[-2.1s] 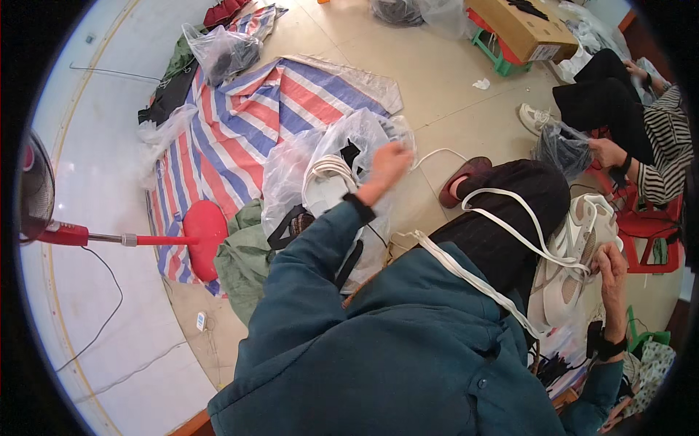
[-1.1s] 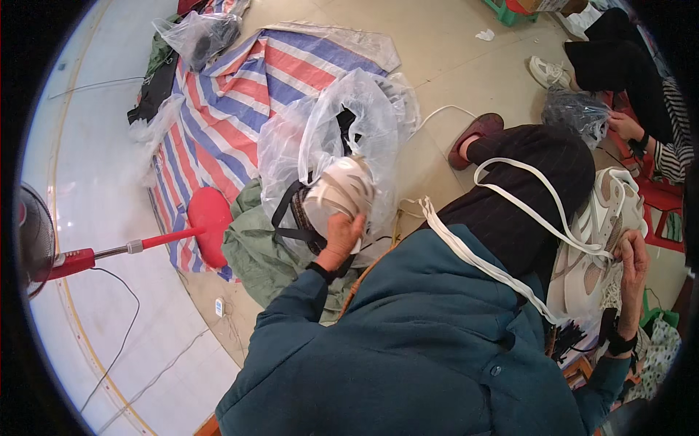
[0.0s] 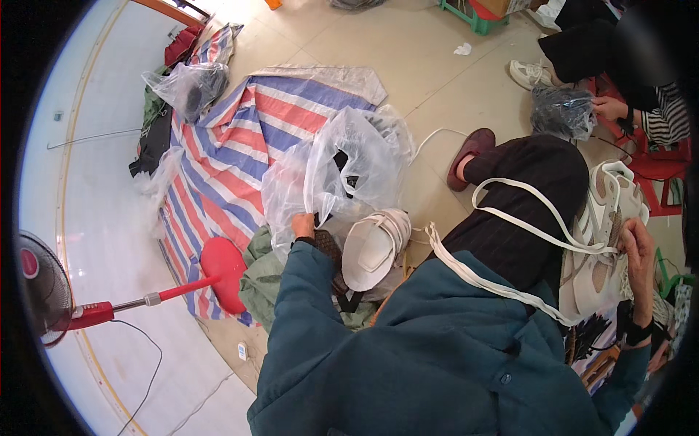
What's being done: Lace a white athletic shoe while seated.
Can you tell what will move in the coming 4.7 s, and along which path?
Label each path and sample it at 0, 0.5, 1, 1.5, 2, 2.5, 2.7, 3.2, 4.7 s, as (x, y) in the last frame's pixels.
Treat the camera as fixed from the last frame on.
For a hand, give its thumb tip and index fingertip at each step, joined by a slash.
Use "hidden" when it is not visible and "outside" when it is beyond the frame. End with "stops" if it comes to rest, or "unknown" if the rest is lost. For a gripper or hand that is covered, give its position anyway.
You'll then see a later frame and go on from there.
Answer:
large translucent plastic bag with dark contents: (344, 169) (350, 157) (346, 160) (347, 169) (353, 100) (419, 39) (430, 33) (437, 17) (442, 63)
white flat shoelace: (537, 230) (543, 231) (542, 233) (545, 233) (545, 232) (553, 235) stops
left hand: (312, 215)/(309, 217) (347, 170)/(340, 167) (372, 188)/(371, 190) (312, 150)/(314, 151) outside outside outside outside (374, 30)/(377, 25)

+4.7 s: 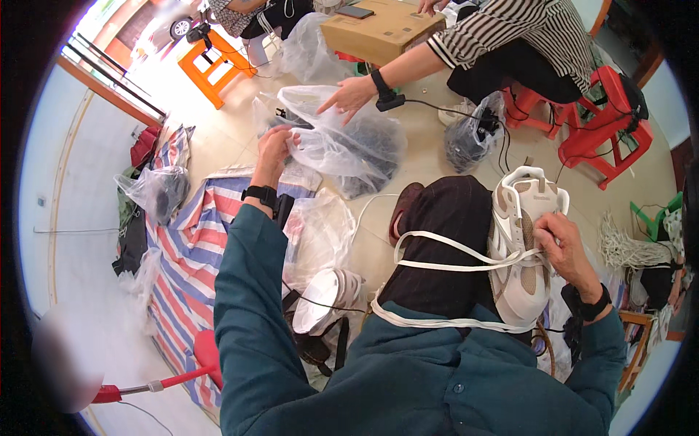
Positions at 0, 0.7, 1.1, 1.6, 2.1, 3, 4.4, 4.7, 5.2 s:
large translucent plastic bag with dark contents: (349, 144) (362, 132) (412, 118) stops
white flat shoelace: (472, 264) (474, 262) (477, 262) (497, 260) (519, 253) stops
left hand: (288, 133)/(291, 126) (306, 112)/(312, 108) (330, 129)/(334, 124) (478, 254)/(484, 247) (509, 250)/(521, 234) (502, 243)/(503, 238) stops
right hand: (538, 233)/(540, 235) (538, 233)/(541, 236) (536, 232)/(539, 234) (535, 231)/(535, 231) stops

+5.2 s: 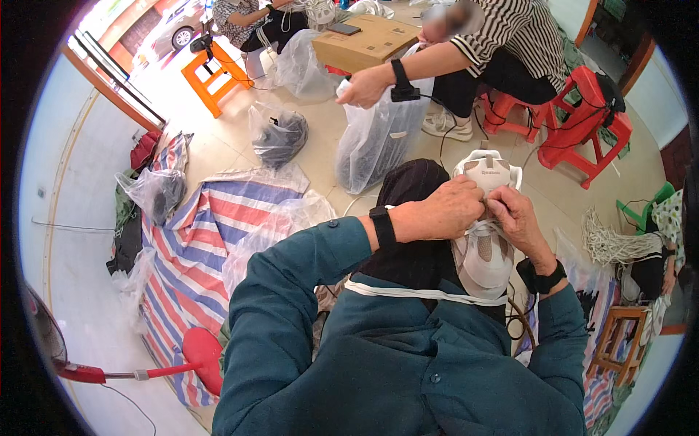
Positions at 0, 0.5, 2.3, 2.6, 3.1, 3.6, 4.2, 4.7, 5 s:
white and beige athletic shoe: (484, 227) (486, 227) (481, 224) (485, 225) (485, 228) (469, 228) (469, 230) (480, 230) (483, 234)
white flat shoelace: (478, 230) (466, 232) (434, 235) (455, 233) (454, 235) (434, 221) (435, 223) (471, 218) (459, 223)
left hand: (468, 221)/(468, 217) (471, 217)/(473, 216) (417, 157)/(420, 151) (477, 204)/(479, 198) (464, 214)/(455, 206) (435, 202)/(430, 196) (448, 197)/(447, 197) (466, 200)/(463, 194) (478, 170)/(473, 170)
right hand: (491, 202)/(493, 203) (493, 202)/(494, 203) (493, 204)/(494, 207) (491, 201)/(491, 207) (488, 196)/(486, 206) (467, 191)/(462, 193) (463, 185)/(458, 181) (476, 187)/(471, 189) (481, 183)/(476, 190)

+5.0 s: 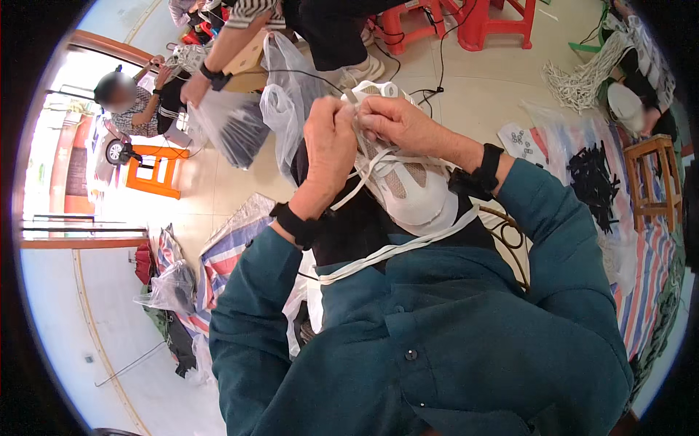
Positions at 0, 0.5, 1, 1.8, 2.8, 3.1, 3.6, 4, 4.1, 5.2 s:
white and beige athletic shoe: (402, 163) (400, 161) (394, 159) (390, 155) (386, 153) (398, 164) (401, 172) (409, 161) (410, 159) (377, 161)
white flat shoelace: (368, 170) (368, 165) (367, 169) (365, 157) (363, 162) (364, 156) (360, 157) (366, 154) (364, 155) (347, 161)
left hand: (352, 109)/(350, 113) (343, 99)/(349, 103) (356, 109)/(359, 109) (355, 112)/(360, 105) (335, 89)/(341, 84) (330, 87)/(339, 88) (337, 96)/(345, 97) (358, 93)/(369, 92) (360, 91)/(373, 91) (309, 65)/(326, 69)
right hand: (362, 119)/(364, 128) (368, 126)/(371, 134) (365, 126)/(365, 122) (367, 87)/(370, 95) (354, 81)/(350, 86) (350, 95)/(349, 91) (360, 101)/(359, 98) (375, 91)/(372, 92) (376, 90)/(372, 94) (355, 84)/(342, 78)

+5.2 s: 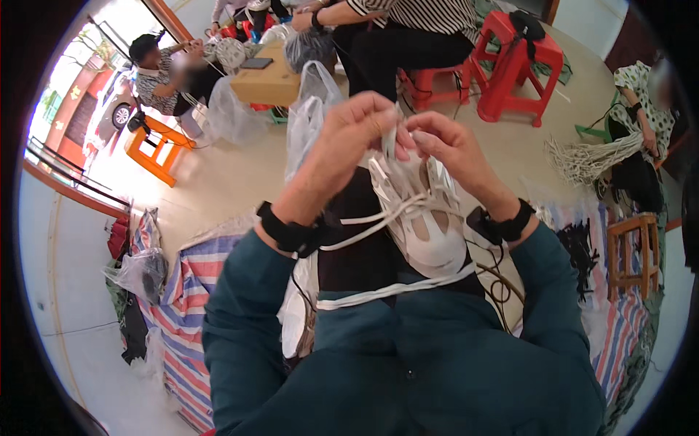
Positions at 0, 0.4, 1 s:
white flat shoelace: (393, 202) (406, 194) (404, 169)
left hand: (390, 110)/(400, 118) (430, 117)/(433, 124) outside
right hand: (416, 138)/(404, 128) (413, 186)/(397, 171) (408, 196)/(409, 201)

